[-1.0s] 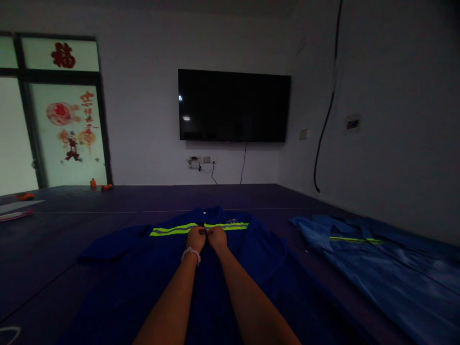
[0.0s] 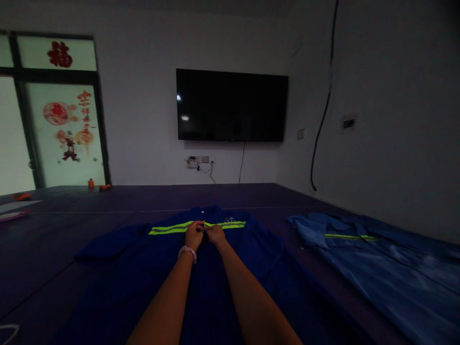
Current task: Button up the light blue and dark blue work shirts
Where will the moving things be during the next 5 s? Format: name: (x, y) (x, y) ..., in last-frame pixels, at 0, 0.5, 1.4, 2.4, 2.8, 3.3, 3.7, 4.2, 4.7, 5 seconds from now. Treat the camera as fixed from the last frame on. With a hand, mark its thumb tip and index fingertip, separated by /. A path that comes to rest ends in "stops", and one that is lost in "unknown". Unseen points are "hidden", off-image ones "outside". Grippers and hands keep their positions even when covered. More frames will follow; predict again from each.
right hand: (205, 229)/(204, 234) (205, 231)/(203, 233) (210, 233)/(205, 232) (208, 232)/(206, 232) (208, 231)/(206, 231) (209, 230)/(206, 231) (208, 229)/(205, 230) (208, 230)/(204, 232) (208, 231)/(204, 234) (210, 233)/(206, 224)

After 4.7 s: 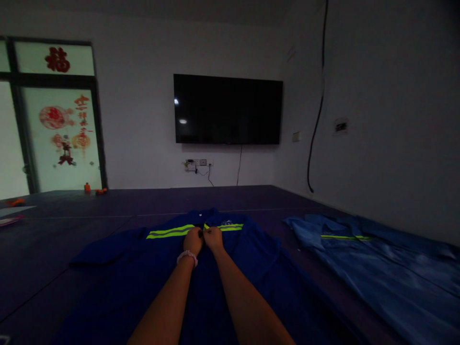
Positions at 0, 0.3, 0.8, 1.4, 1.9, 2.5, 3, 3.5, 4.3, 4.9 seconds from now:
right hand: (206, 234)/(202, 237) (207, 236)/(204, 227) (208, 236)/(201, 233) (208, 237)/(203, 234) stops

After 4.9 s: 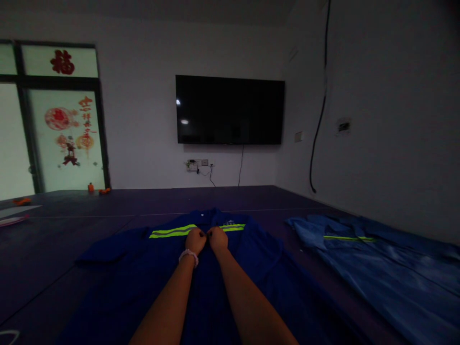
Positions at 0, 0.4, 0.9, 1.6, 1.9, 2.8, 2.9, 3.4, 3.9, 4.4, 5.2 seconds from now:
dark blue work shirt: (206, 286) (205, 286) (207, 288) (204, 301) stops
left hand: (204, 237)/(206, 239) (205, 237)/(206, 239) (209, 238)/(207, 243) (202, 258)/(203, 259) (200, 258)/(202, 258) (200, 256)/(204, 259) stops
right hand: (211, 236)/(207, 235) (211, 235)/(208, 235) (214, 232)/(210, 229) (210, 258)/(203, 254) (212, 258)/(204, 255) (208, 259)/(204, 258) stops

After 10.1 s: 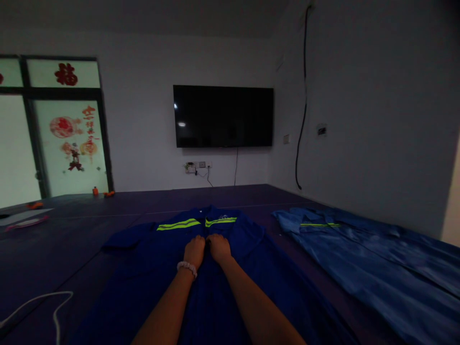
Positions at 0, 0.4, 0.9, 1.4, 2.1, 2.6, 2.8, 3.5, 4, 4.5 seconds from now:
left hand: (200, 244)/(204, 245) (201, 244)/(203, 245) (200, 244)/(204, 245) (201, 244)/(204, 246) (201, 244)/(203, 246) (203, 245)/(203, 246) (203, 245)/(203, 245) (203, 245)/(204, 247) (207, 246)/(204, 250) (211, 257)/(206, 270)

